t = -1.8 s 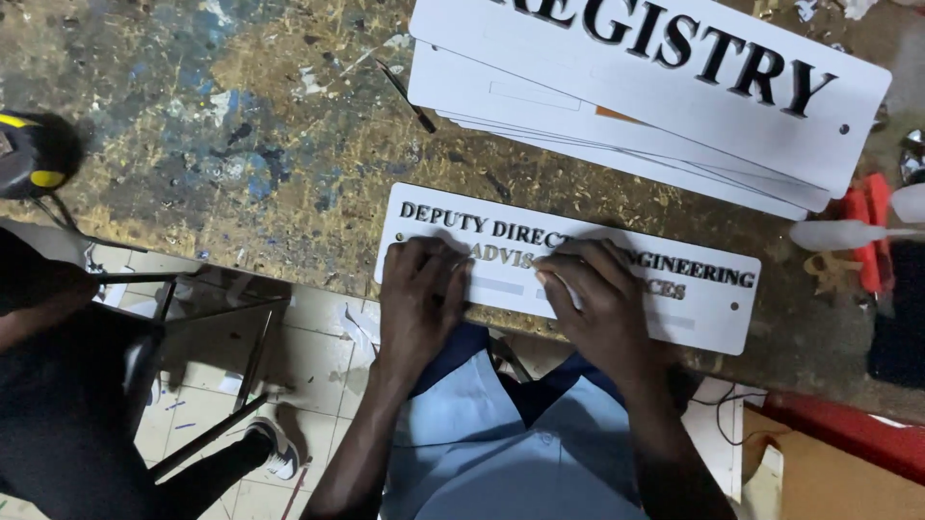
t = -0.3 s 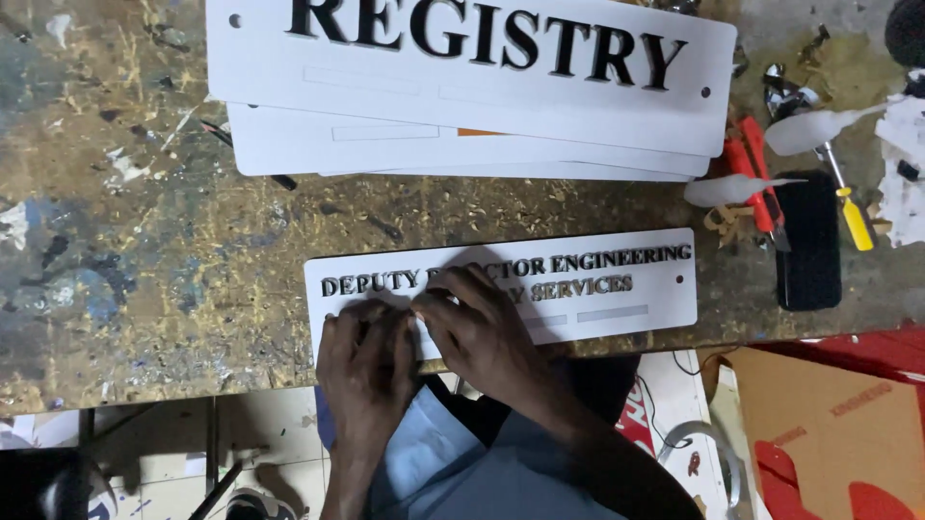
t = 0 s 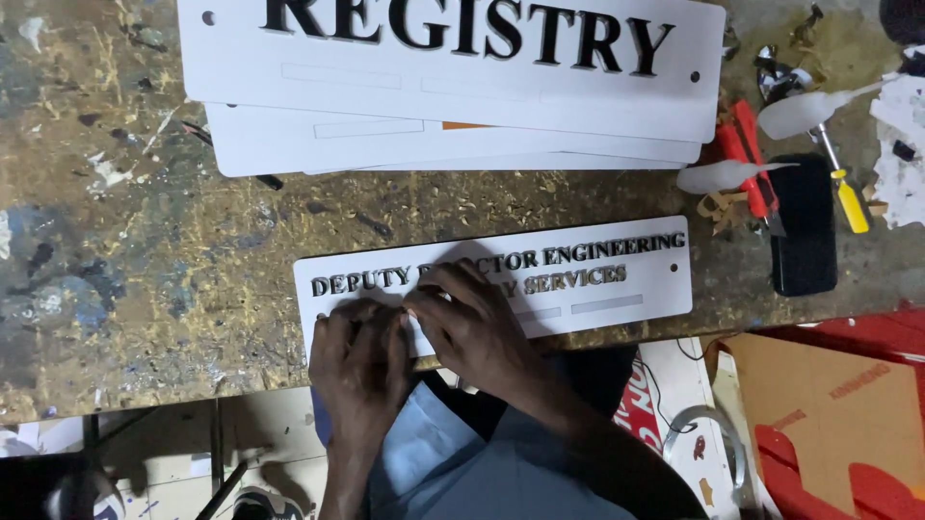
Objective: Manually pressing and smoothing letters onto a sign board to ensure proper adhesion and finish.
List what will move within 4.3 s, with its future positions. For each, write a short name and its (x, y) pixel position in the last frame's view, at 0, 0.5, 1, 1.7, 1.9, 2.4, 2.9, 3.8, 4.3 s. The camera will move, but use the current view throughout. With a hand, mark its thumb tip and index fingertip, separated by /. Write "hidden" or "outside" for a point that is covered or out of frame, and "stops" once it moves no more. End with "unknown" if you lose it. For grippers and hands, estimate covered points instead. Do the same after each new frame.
left hand: (396, 320)/(393, 306) (403, 315)/(398, 307) (403, 317)/(397, 312) (389, 321)/(387, 317) (392, 322)/(389, 316) (393, 319)/(391, 313) (387, 318)/(390, 315) (374, 324)/(381, 313) (375, 325)/(382, 314)
right hand: (422, 306)/(407, 301) (419, 306)/(411, 304) (432, 319)/(410, 303) (405, 309)/(399, 311) (407, 307)/(405, 313) (414, 288)/(405, 293) (453, 214)/(441, 219) (399, 314)/(390, 316) (400, 313)/(394, 310)

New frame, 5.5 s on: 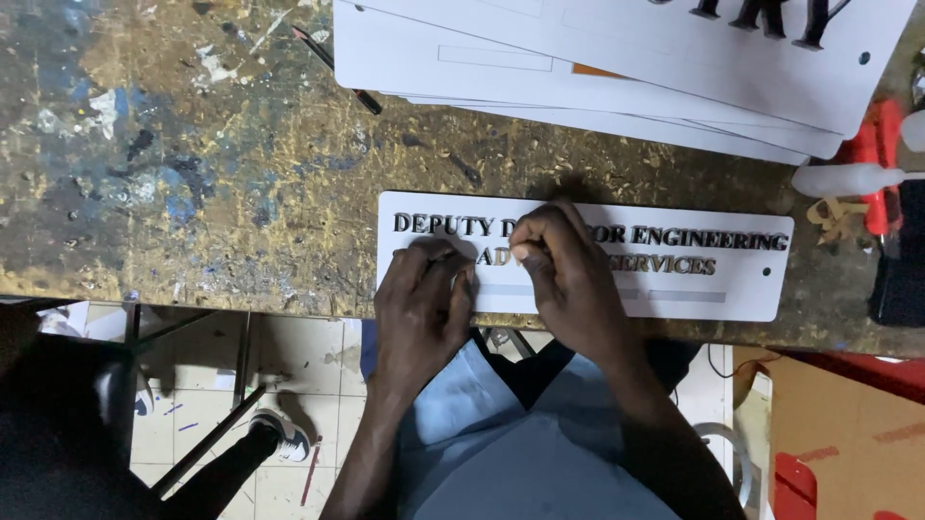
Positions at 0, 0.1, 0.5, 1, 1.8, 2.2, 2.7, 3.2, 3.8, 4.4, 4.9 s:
left hand: (465, 271)/(472, 261) (465, 270)/(474, 261) (465, 269)/(472, 263) (471, 267)/(476, 259) (496, 262)/(481, 255) stops
right hand: (523, 241)/(513, 246) (550, 211)/(538, 214) (577, 169)/(572, 166) (552, 218)/(541, 207) (514, 257)/(504, 257) (516, 258)/(502, 256) (508, 255)/(501, 260) (525, 245)/(511, 249) (571, 168)/(568, 168) (511, 259)/(506, 254) (510, 262)/(507, 254)

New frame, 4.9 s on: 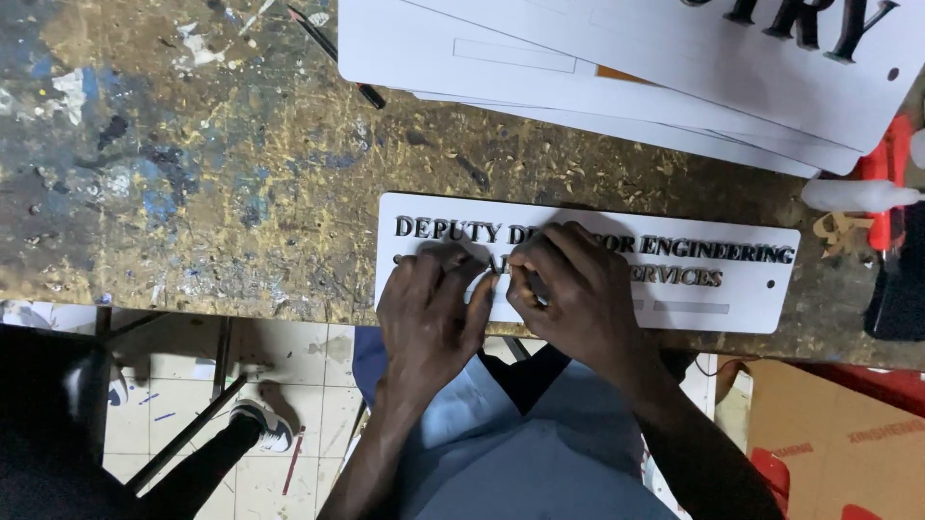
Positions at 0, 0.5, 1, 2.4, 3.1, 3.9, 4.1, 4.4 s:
right hand: (516, 272)/(515, 264) (531, 264)/(514, 260) (533, 267)/(520, 268) (529, 272)/(531, 266) (535, 273)/(526, 266) (531, 272)/(529, 261) (534, 268)/(529, 258) (542, 274)/(543, 275)

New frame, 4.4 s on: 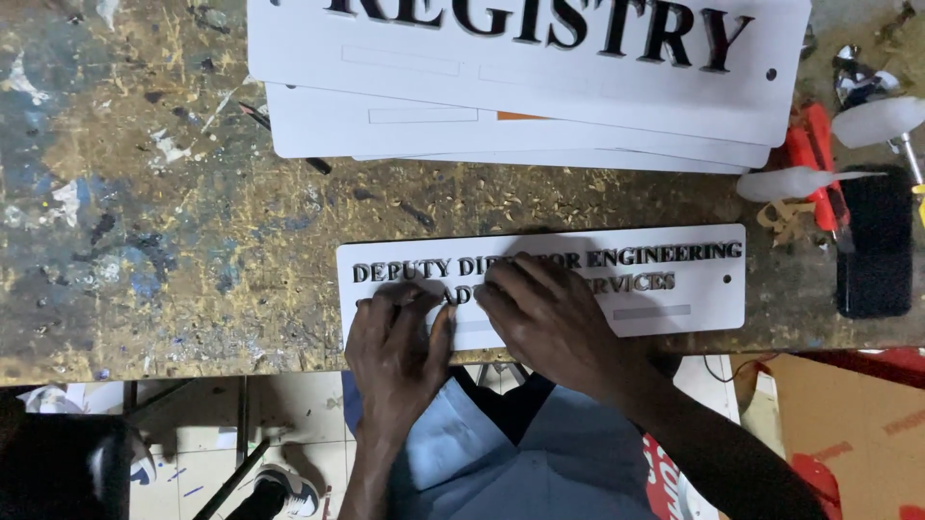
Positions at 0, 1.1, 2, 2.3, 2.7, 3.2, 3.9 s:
right hand: (490, 298)/(491, 298) (537, 210)/(544, 217) (488, 280)/(493, 285) (499, 276)/(493, 280) (497, 280)/(488, 275) (574, 209)/(539, 205) (564, 215)/(563, 194)

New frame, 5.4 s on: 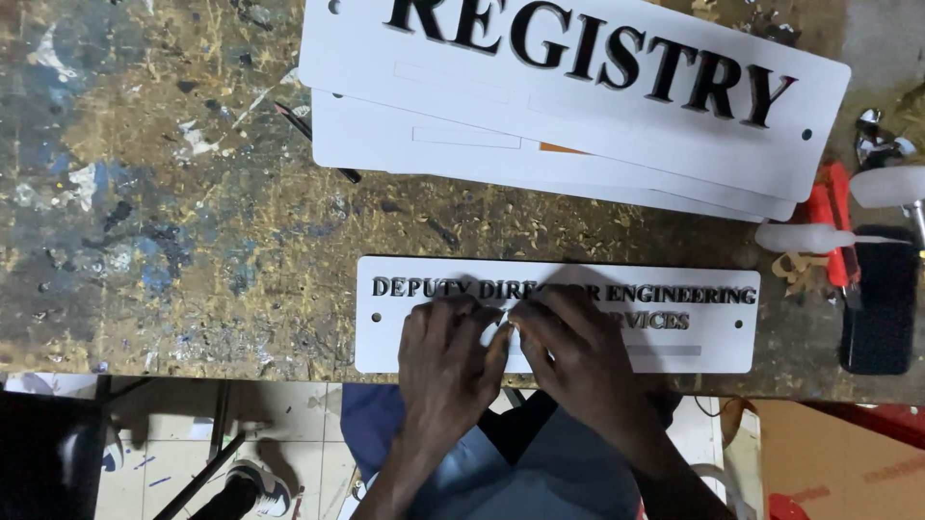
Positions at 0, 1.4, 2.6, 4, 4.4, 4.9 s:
right hand: (525, 325)/(514, 314) (530, 328)/(513, 315) (531, 327)/(514, 315) (525, 326)/(521, 311) (511, 316)/(508, 314) (570, 281)/(558, 281)

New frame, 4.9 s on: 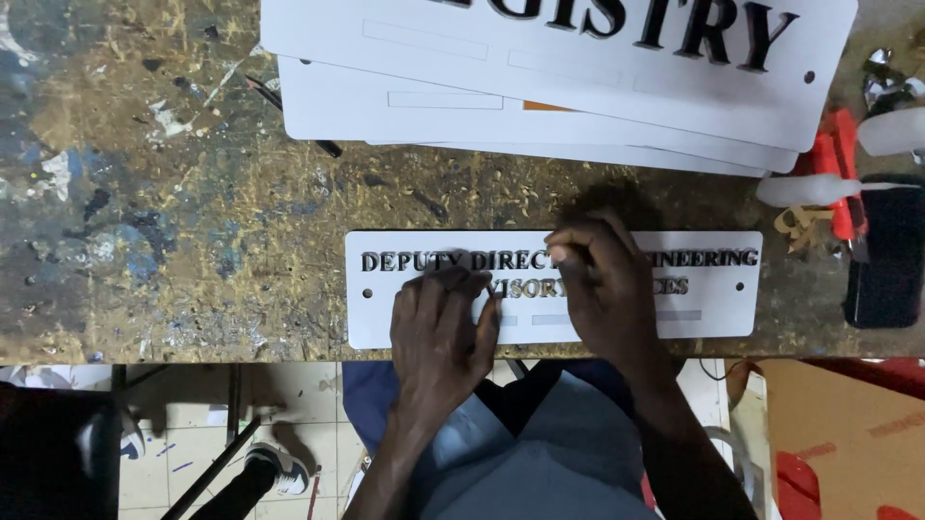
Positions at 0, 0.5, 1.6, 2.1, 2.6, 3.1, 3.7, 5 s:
right hand: (559, 246)/(548, 248) (553, 233)/(541, 230) (529, 299)/(519, 298) (526, 298)/(527, 297) (527, 302)/(521, 305) (524, 295)/(520, 301) (531, 285)/(525, 286) (523, 293)/(521, 289)

